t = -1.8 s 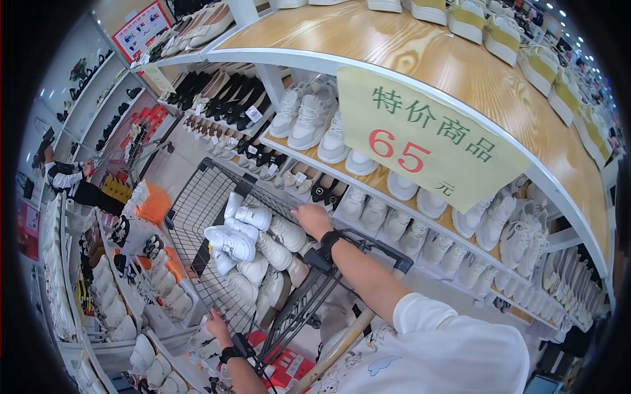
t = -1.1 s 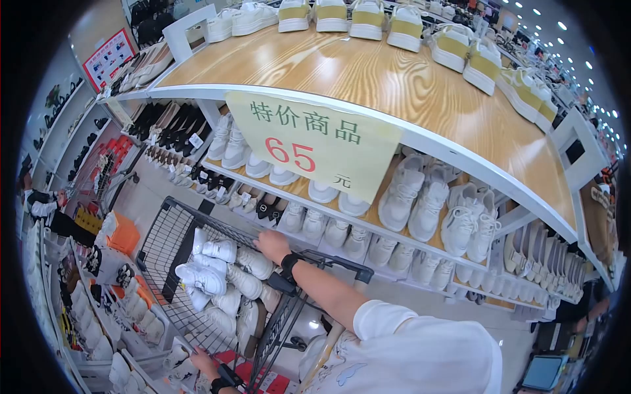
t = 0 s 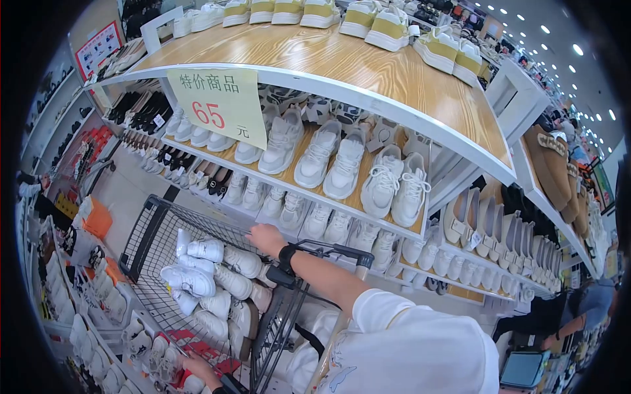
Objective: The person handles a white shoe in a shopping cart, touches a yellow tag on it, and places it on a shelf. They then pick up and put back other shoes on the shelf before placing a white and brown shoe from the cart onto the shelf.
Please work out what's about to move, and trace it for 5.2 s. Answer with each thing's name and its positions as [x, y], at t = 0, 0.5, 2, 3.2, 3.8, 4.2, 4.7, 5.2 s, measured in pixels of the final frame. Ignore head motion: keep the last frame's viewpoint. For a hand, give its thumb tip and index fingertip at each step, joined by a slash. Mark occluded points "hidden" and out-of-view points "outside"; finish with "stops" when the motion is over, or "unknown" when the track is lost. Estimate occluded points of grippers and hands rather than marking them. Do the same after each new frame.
metal shopping cart: [219, 291] [242, 302] [255, 303] [247, 291] [243, 301] [252, 305] stops
white sneaker with black security loop: [188, 280] [188, 280] [221, 302] [214, 304] [431, 83] [478, 111] [489, 113] [496, 115]
left hand: [187, 350]/[179, 354] [212, 367]/[208, 371] [236, 306]/[237, 308] [217, 313]/[220, 308] [493, 131]/[462, 112] [505, 119]/[486, 120] [501, 138]/[485, 109] [484, 171]/[481, 143]
right hand: [246, 237]/[256, 239] [275, 249]/[283, 248] [305, 267]/[314, 263] [302, 271]/[313, 270] [313, 284]/[307, 271] [522, 197]/[525, 186] [500, 161]/[513, 138] [503, 153]/[510, 135]

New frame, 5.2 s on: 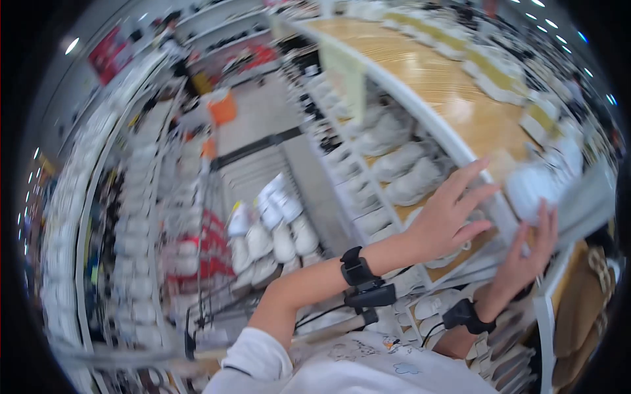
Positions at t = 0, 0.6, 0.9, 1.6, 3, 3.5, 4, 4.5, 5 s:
metal shopping cart: [276, 236] [276, 236] [276, 236] [276, 236] [276, 236] [276, 236] [276, 236] [263, 229] [257, 206]
white sneaker with pink lace bundle and yellow tag: [239, 220] [239, 220] [237, 218] [252, 130] [517, 132] [521, 130] [509, 130] stops
left hand: [482, 216]/[489, 178] [239, 235]/[237, 245] [234, 224]/[241, 234] [226, 159]/[235, 156] [502, 156]/[495, 111] [499, 166]/[493, 116] [213, 279]/[201, 272] [198, 265]/[199, 259] [195, 229]/[195, 228]
right hand: [528, 222]/[544, 200] [524, 245]/[534, 233] [532, 252]/[544, 237] [523, 243]/[527, 233] [535, 208]/[552, 183] [536, 214]/[551, 193] [345, 278]/[345, 258] [320, 245]/[304, 236] [301, 214]/[290, 209]

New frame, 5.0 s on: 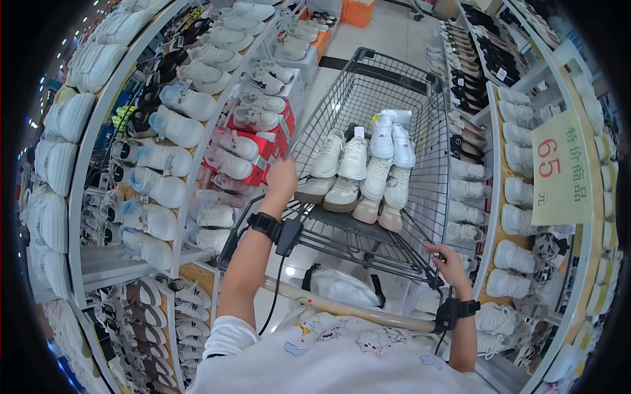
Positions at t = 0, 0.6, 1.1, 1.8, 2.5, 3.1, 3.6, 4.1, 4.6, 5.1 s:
metal shopping cart: [367, 167] [373, 138] [375, 117] [372, 103] [366, 102] [366, 108] [369, 112] [386, 107] stops
white sneaker with yellow tag: [382, 138] [382, 138] [382, 138] [382, 138] [374, 75] [382, 78] [390, 56] [425, 44] [545, 97] hidden
white sneaker with pastel print: [402, 146] [402, 146] [402, 146] [400, 109] [397, 111] [400, 110] [404, 88] [436, 82] [516, 157] [603, 306]
left hand: [290, 169]/[290, 165] [323, 129]/[319, 115] [339, 96]/[337, 87] [316, 100]/[304, 78] [315, 99]/[301, 80] [314, 100]/[303, 80] [320, 92]/[312, 69] [399, 73]/[396, 32] [502, 92]/[504, 82] unknown
right hand: [435, 260]/[429, 247] [440, 224]/[437, 206] [441, 185]/[437, 172] [393, 97]/[396, 86] [367, 79]/[373, 76] [378, 78]/[384, 82] [387, 65]/[396, 69] [420, 55]/[435, 60] [508, 96]/[520, 114] unknown

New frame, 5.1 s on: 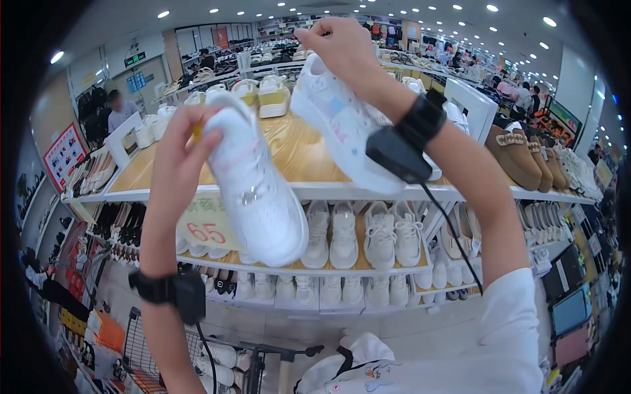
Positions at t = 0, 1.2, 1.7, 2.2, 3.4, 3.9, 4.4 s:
white sneaker with yellow tag: [251, 182] [324, 137] [331, 131] [330, 131] [324, 130] stops
white sneaker with pastel print: [345, 128] [373, 134] stops
left hand: [214, 131]/[211, 122] [340, 138]/[319, 99] [340, 163]/[336, 124] [342, 177]/[334, 135] [182, 372]/[176, 372] unknown
right hand: [298, 33]/[310, 46] [364, 109]/[361, 98] [400, 117]/[408, 117] [409, 131]/[409, 127] [278, 338]/[269, 322] unknown

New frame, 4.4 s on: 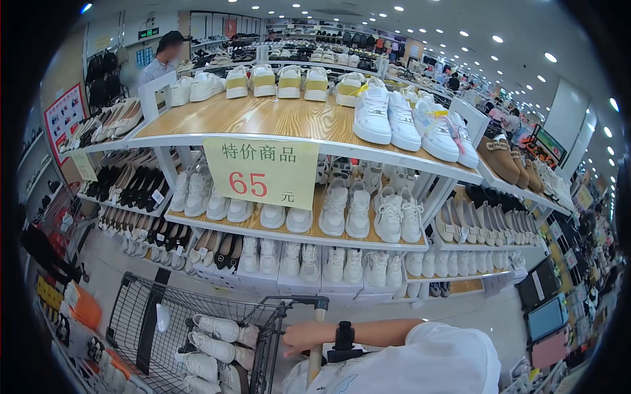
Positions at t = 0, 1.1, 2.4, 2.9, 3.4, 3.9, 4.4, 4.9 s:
metal shopping cart: hidden [190, 340] [189, 343] [180, 339] stops

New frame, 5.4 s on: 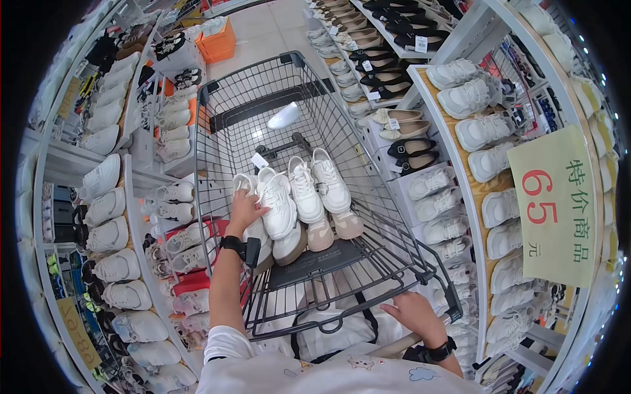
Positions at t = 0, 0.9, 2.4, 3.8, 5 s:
metal shopping cart: [301, 197] [299, 197] [295, 199] [289, 171] [289, 171]
pair of cream lace-up sneakers: [265, 207] [263, 201] [261, 207] hidden [614, 267]
left hand: [266, 208]/[256, 206] [270, 198]/[258, 190] [259, 208]/[254, 200] unknown
right hand: [382, 307]/[395, 304] [382, 308]/[392, 301] [378, 309]/[384, 301] [449, 349]/[447, 334] [592, 295]/[604, 285]

